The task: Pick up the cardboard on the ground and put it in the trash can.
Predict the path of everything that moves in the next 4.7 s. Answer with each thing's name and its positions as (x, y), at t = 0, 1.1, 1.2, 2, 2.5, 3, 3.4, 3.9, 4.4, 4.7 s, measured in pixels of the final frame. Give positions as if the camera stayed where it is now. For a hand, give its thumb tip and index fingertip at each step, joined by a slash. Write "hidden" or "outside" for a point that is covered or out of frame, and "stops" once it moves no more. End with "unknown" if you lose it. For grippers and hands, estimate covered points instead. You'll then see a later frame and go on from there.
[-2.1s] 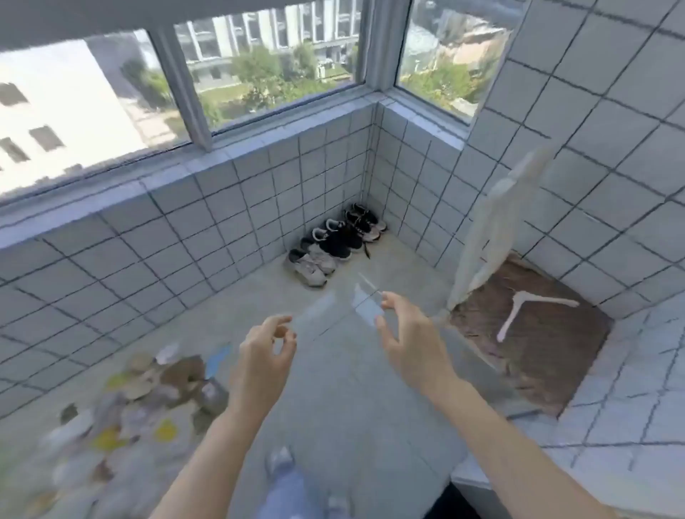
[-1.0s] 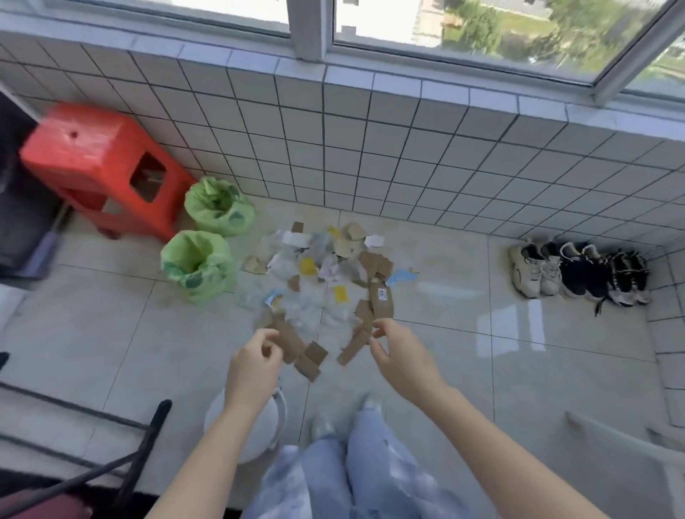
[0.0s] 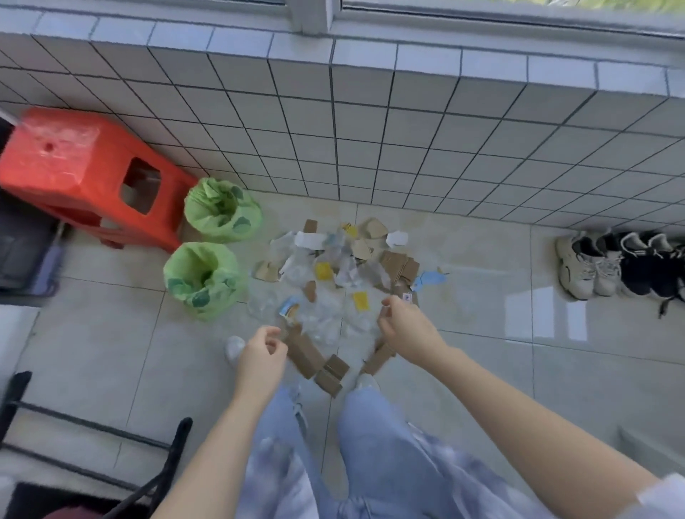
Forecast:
long folded cardboard piece: (304, 352) (304, 352) (304, 352) (303, 359) (312, 364) (307, 382) (318, 366) (327, 371) (319, 380) (321, 381)
creased torn cardboard piece: (332, 375) (332, 375) (332, 375) (327, 384) (342, 369) (355, 365) (360, 362) (379, 369) (381, 397) (380, 397)
left hand: (277, 343)/(279, 331) (291, 337)/(297, 333) (291, 340)/(297, 336) (287, 359)/(308, 345) (303, 377)/(315, 352) (296, 386)/(319, 368) (307, 377)/(324, 353) (320, 384)/(329, 357) (318, 379)/(324, 365) (320, 378)/(324, 367)
right hand: (387, 316)/(386, 305) (323, 346)/(324, 339) (319, 349)/(320, 341) (334, 376)/(329, 364) (343, 373)/(350, 362) (357, 367)/(366, 374) (361, 363)/(367, 369) (380, 371)/(384, 377) (380, 407)/(388, 398) (380, 402)/(387, 394)

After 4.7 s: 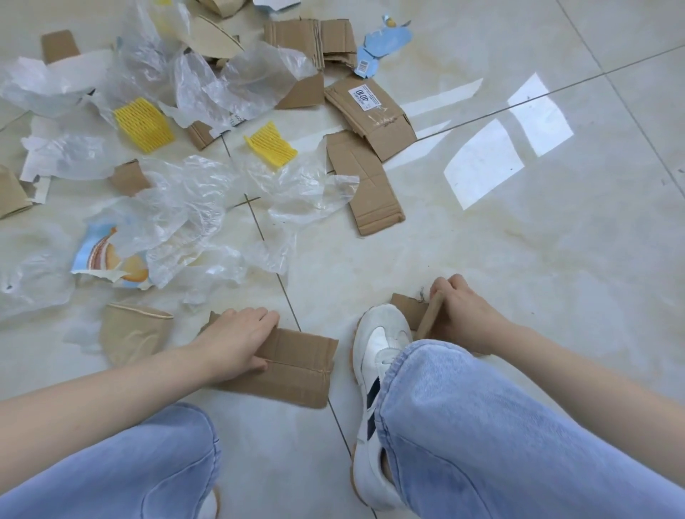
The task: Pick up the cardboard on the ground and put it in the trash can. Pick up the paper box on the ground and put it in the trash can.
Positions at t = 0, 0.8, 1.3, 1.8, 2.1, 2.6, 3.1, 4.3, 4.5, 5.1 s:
long folded cardboard piece: (276, 364) (237, 306) outside hidden hidden outside outside outside stops
creased torn cardboard piece: (426, 314) (343, 210) (72, 76) outside outside outside outside outside stops
narrow cardboard strip: hidden (390, 251) (58, 180) outside outside outside hidden hidden hidden hidden
flattened brown paper cup: (135, 333) (135, 333) (135, 333) (135, 333) (135, 333) (135, 333) (135, 333) (135, 333) (155, 342) (157, 318)
left hand: (272, 358)/(270, 328) (226, 320)/(215, 313) outside outside outside outside outside (101, 358)/(116, 318) (122, 383)/(137, 332) (129, 319)/(139, 290)
right hand: (433, 323)/(435, 300) (371, 213)/(363, 208) (98, 96)/(81, 74) outside outside outside outside (104, 261)/(99, 255) (168, 244)/(164, 230) (114, 265)/(97, 202)

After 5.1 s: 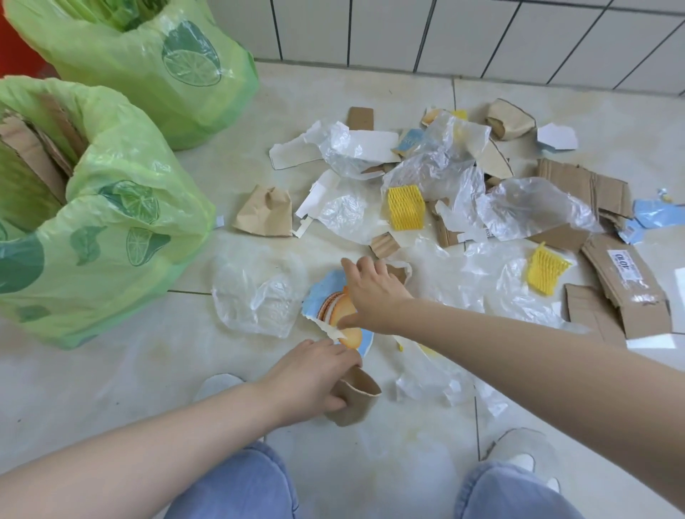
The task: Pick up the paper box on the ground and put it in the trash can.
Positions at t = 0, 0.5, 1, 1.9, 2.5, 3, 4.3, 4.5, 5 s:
flattened brown paper cup: (353, 396) (323, 320) (278, 227) (279, 220) (189, 137) outside (39, 178) (39, 202) hidden
crumpled brown paper cup: (264, 212) (264, 212) (264, 212) (270, 189) (153, 69) outside outside outside hidden
blue biscuit-picture box piece: (337, 310) (356, 307) (409, 295) (368, 280) (276, 156) outside (24, 122) (64, 165) (64, 158)
small torn cardboard scrap: (390, 255) (390, 255) (390, 255) (407, 314) (273, 234) (2, 115) hidden hidden hidden
left hand: (342, 393)/(356, 365) (318, 328)/(307, 313) (279, 221)/(272, 225) (283, 219)/(262, 225) (186, 136)/(162, 124) outside (34, 172)/(15, 169) (39, 195)/(5, 191) (60, 134)/(58, 114)
right hand: (337, 323)/(346, 260) (356, 289)/(366, 285) (407, 264)/(419, 261) (366, 255)/(372, 239) (298, 144)/(297, 122) outside (29, 135)/(28, 109) (64, 157)/(82, 154) (178, 128)/(167, 104)

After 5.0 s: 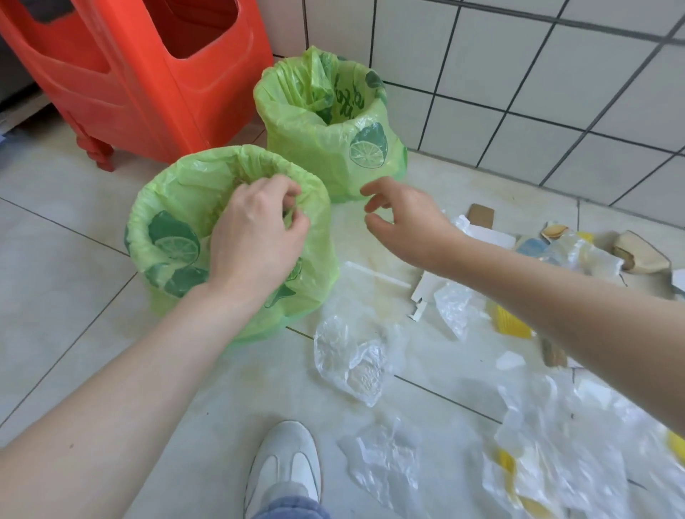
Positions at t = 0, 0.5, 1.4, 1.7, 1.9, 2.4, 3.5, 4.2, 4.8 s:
tiny white paper scrap: hidden hidden (363, 279) (374, 289) (380, 297) (408, 231) (410, 211) hidden hidden
blue and white box flap: (428, 289) (428, 289) (427, 283) (427, 301) (420, 305) (477, 240) (497, 234) (581, 242) (572, 267)
short white box piece: (418, 228) (418, 228) (418, 228) (418, 228) (418, 228) (418, 228) (411, 222) (499, 227) (489, 235)
long white box piece: (487, 237) (487, 237) (487, 237) (487, 237) (487, 237) (487, 237) (468, 240) (550, 233) (539, 260)
left hand: (296, 202)/(296, 186) (374, 310)/(380, 294) (326, 298)/(344, 286) (356, 286)/(362, 284) (369, 281)/(371, 285) (402, 228)/(404, 225) (411, 211)/(408, 205) (496, 219)/(494, 219) (486, 228)/(484, 227)
right hand: (369, 211)/(362, 189) (441, 318)/(428, 298) (450, 294)/(416, 254) (457, 300)/(430, 277) (446, 299)/(435, 288) (478, 240)/(486, 234) (486, 238)/(511, 219) (576, 225)/(594, 239) (573, 251)/(586, 259)

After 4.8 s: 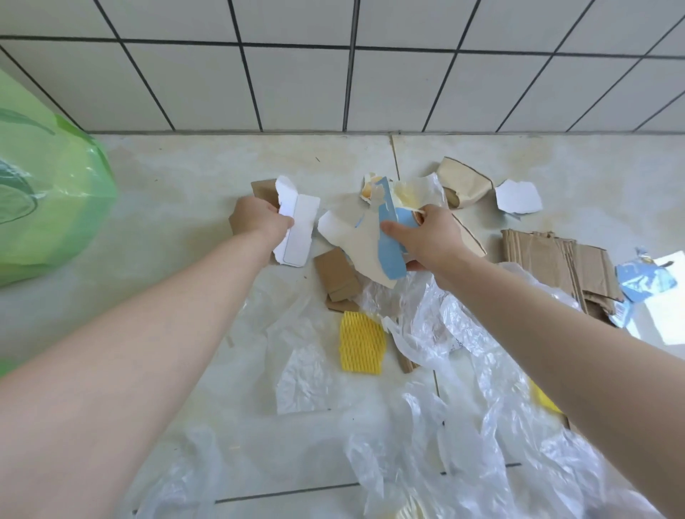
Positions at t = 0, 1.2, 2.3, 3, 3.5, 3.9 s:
blue and white box flap: (393, 235) (399, 319) outside outside hidden hidden
short white box piece: (295, 225) (325, 269) outside outside hidden hidden
long white box piece: (356, 241) (370, 303) outside hidden hidden hidden
small brown cardboard tab: (265, 192) (297, 239) hidden hidden hidden hidden
left hand: (287, 219)/(281, 221) (320, 269)/(310, 268) unknown
right hand: (383, 221)/(404, 220) (386, 308)/(404, 303) outside outside outside (349, 401)/(335, 396)

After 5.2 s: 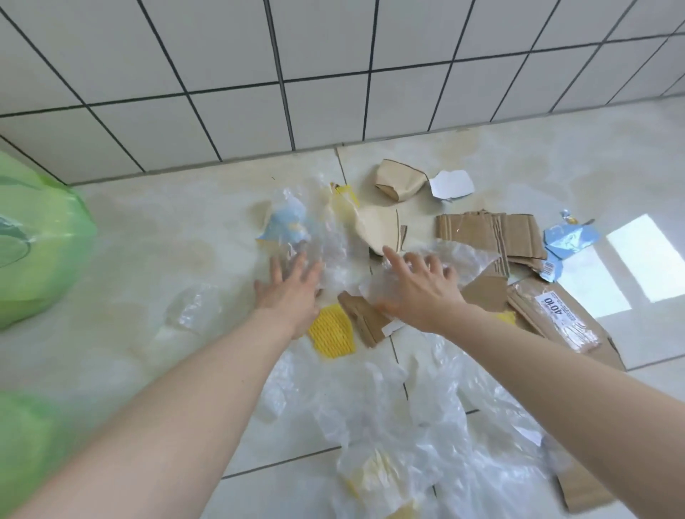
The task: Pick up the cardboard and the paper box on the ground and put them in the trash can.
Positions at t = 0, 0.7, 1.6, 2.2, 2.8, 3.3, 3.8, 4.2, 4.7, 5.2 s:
crumpled clear plastic wrapper: (316, 241) (208, 286) (167, 285) stops
clear plastic bag: (433, 270) (364, 407) (356, 388) stops
small square folded cardboard: hidden (290, 274) (293, 272) (303, 274) (285, 299) (288, 295) (265, 272) (270, 232) (277, 229) (249, 265)
taped cardboard with label edge: (366, 316) (366, 316) (372, 323) (367, 301) (374, 230) (354, 237) (357, 256) (346, 232) (351, 260) (335, 276)
small blue box scrap: (285, 225) (285, 225) (285, 225) (285, 225) (285, 225) (285, 225) (285, 225) (285, 225) (244, 233) (257, 245)
flat beige paper cup piece: (378, 228) (378, 228) (378, 228) (378, 228) (354, 230) hidden hidden hidden hidden hidden
left hand: (317, 298)/(317, 256) (215, 358)/(217, 345) (286, 286)/(263, 262) (301, 283)/(281, 250) (291, 299)/(273, 287) (293, 300)/(282, 285) (278, 271)/(253, 260) (283, 225)/(273, 226) (288, 213)/(279, 224) (254, 264)/(242, 252)
right hand: (377, 299)/(388, 247) (377, 389)/(375, 384) (378, 345)/(371, 290) (354, 328)/(368, 283) (359, 218)/(382, 222) (356, 227)/(376, 223) (363, 245)/(362, 243) (343, 206)/(350, 220) (355, 244)/(367, 250) (340, 253)/(354, 248)

